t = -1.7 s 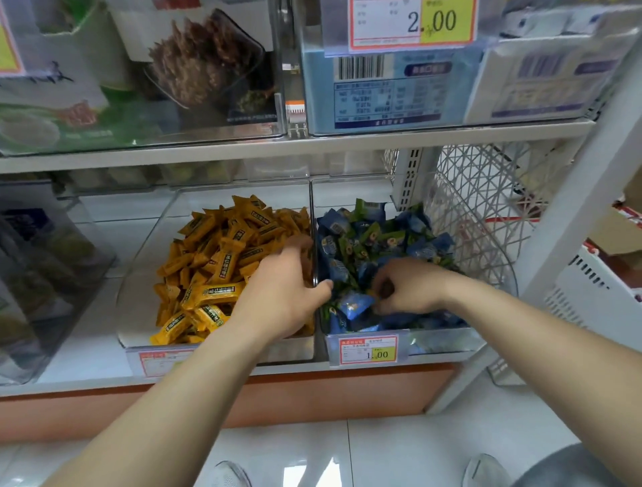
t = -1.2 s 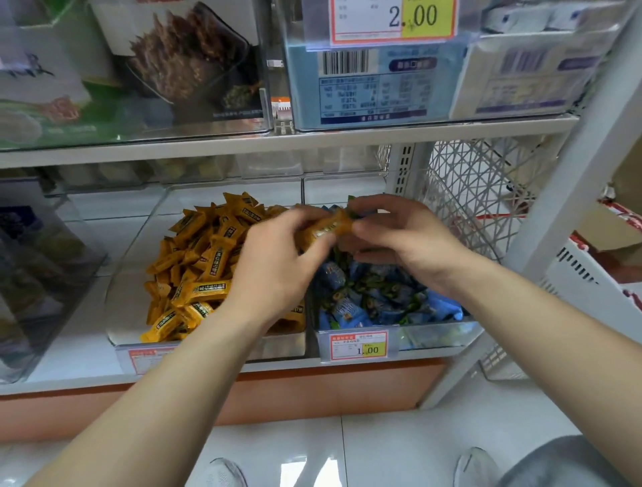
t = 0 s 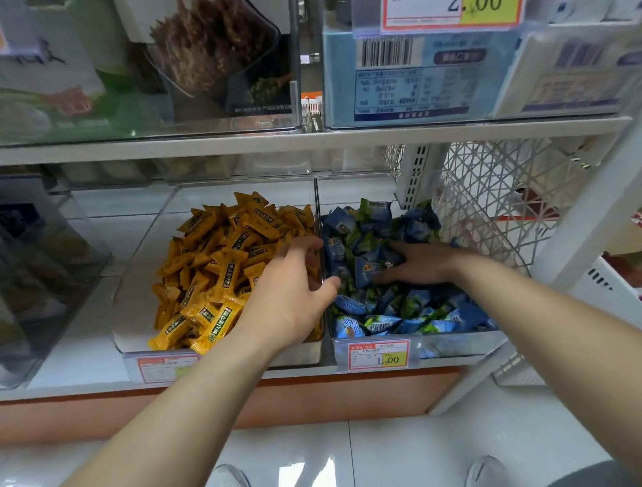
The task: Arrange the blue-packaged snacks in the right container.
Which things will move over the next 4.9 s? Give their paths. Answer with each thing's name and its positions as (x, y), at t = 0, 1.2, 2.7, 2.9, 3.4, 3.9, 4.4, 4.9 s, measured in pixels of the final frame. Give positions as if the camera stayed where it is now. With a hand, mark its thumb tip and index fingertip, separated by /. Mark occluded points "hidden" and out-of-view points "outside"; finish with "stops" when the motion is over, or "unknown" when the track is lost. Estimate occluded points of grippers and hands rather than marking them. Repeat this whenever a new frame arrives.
right hand: (370, 278)/(384, 241) (386, 232)/(387, 232) (380, 248)/(390, 232) (387, 261)/(401, 248) (359, 377)/(342, 302) (349, 368)/(338, 316) (376, 274)/(373, 273) (333, 253)/(335, 216)

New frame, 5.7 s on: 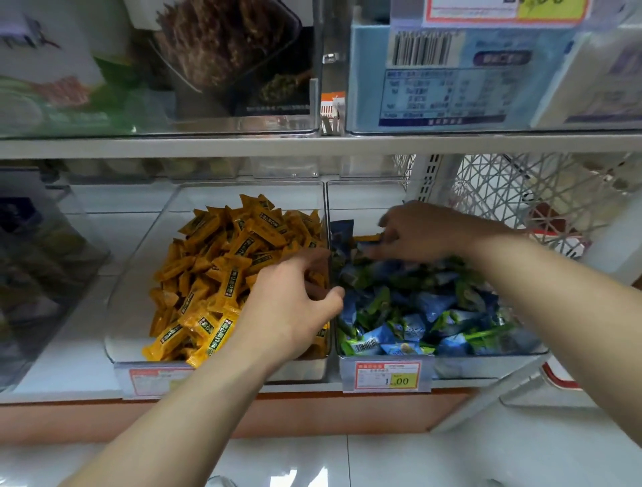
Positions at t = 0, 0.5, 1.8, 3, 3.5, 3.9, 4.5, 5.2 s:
yellow snack bar: (368, 239) (355, 252) (377, 243) hidden hidden hidden hidden hidden
yellow snack bar: hidden hidden hidden (390, 242) (393, 232) (395, 223) (277, 194) hidden
left hand: (343, 285)/(331, 246) (343, 285)/(331, 245) (342, 283)/(332, 249) (345, 260)/(331, 232) (342, 270)/(335, 237) (345, 258)/(336, 227) (319, 230)/(296, 195) (351, 293)/(342, 264)
right hand: (361, 259)/(390, 259) (354, 264)/(369, 250) (381, 257)/(375, 235) (391, 224)/(379, 217) (392, 247)/(374, 242) (389, 215)/(394, 217) (399, 259)/(395, 260) (368, 288)/(369, 266)

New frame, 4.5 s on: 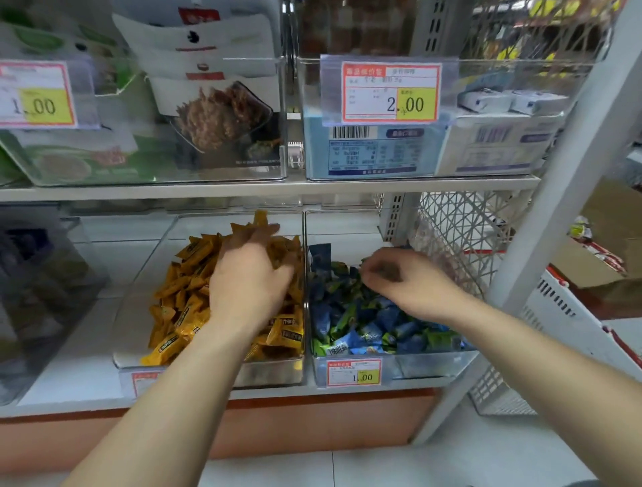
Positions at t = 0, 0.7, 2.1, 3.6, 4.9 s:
pile of blue and green snack packets: (371, 313) (377, 313) (389, 309) (379, 307) (379, 308)
yellow snack bar: hidden hidden hidden (390, 264) (496, 322)
left hand: (294, 251)/(276, 223) (322, 303)/(316, 279) (455, 293)/(439, 272) (400, 275)/(395, 258) (417, 297)/(398, 296)
right hand: (360, 274)/(357, 275) (343, 303)/(345, 284) (465, 308)/(493, 289) (470, 324)/(488, 296) (495, 328)/(487, 324)

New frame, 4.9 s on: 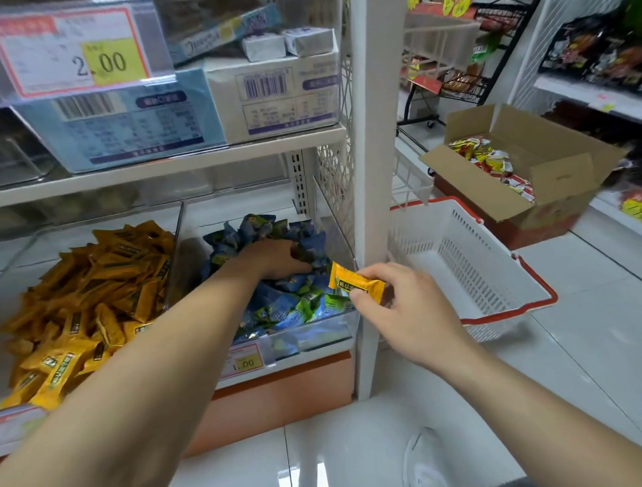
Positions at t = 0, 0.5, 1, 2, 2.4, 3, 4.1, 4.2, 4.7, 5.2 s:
pile of blue and green snack packets: (281, 286) (275, 285) (259, 288) (222, 304) (222, 304) (249, 267) (249, 274) (251, 269) stops
yellow snack bar: (356, 283) (356, 283) (310, 262) (266, 258) (108, 263) hidden hidden hidden hidden hidden
yellow snack bar: hidden hidden hidden (251, 233) (88, 243) hidden hidden hidden hidden hidden
left hand: (316, 267)/(299, 270) (303, 283)/(292, 277) (278, 234)/(276, 224) (250, 231)/(249, 217) (106, 242)/(89, 230) (185, 303)/(176, 277) (185, 303)/(172, 273) (185, 303)/(170, 272) stops
right hand: (353, 289)/(351, 286) (351, 289)/(354, 290) (309, 267)/(304, 270) (260, 248)/(260, 250) (216, 266)/(221, 250) (223, 340)/(217, 279) (256, 307)/(289, 274) (251, 309)/(282, 258) (243, 291)/(288, 248) (235, 296)/(247, 276)

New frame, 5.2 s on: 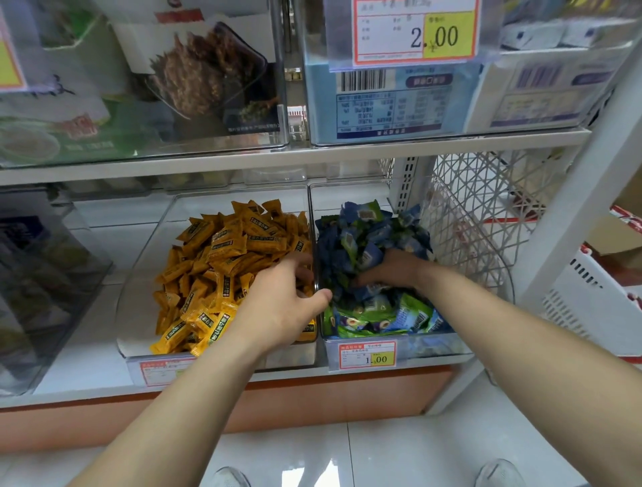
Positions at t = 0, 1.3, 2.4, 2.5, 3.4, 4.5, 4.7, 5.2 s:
pile of blue and green snack packets: (376, 263) (379, 264) (388, 268) (386, 289) (396, 273) (396, 282) (389, 272) (391, 263)
left hand: (331, 285)/(312, 249) (331, 287)/(313, 254) (332, 287)/(313, 255) (331, 289)/(312, 256) (361, 272)/(353, 239) (458, 267)/(440, 249) (417, 286)/(403, 287) (404, 301)/(399, 282)
right hand: (351, 287)/(355, 269) (343, 317)/(327, 281) (328, 313)/(317, 265) (329, 285)/(324, 245) (454, 300)/(447, 288) (436, 341)/(428, 300) (432, 319)/(429, 299) (417, 315)/(420, 302)

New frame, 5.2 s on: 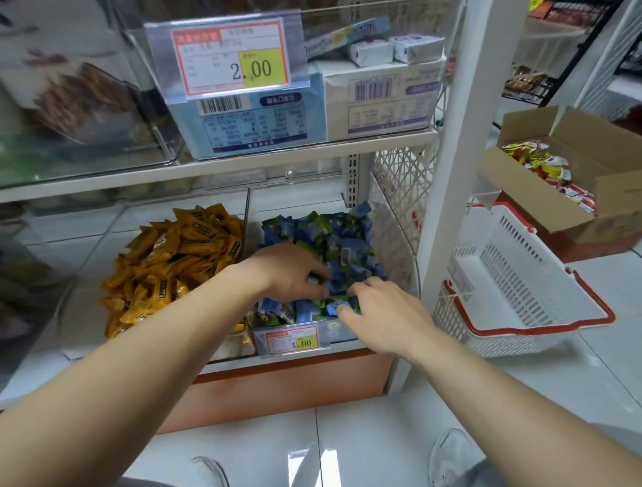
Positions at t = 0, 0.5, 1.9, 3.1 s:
pile of yellow snack bars: (173, 266) (173, 266) (190, 281) (190, 275)
left hand: (331, 290)/(333, 273) (327, 296)/(328, 263) (149, 290)/(130, 255) (170, 287)/(168, 267)
right hand: (338, 302)/(349, 289) (339, 275)/(338, 272) (163, 268)/(163, 231) (190, 278)/(216, 247)

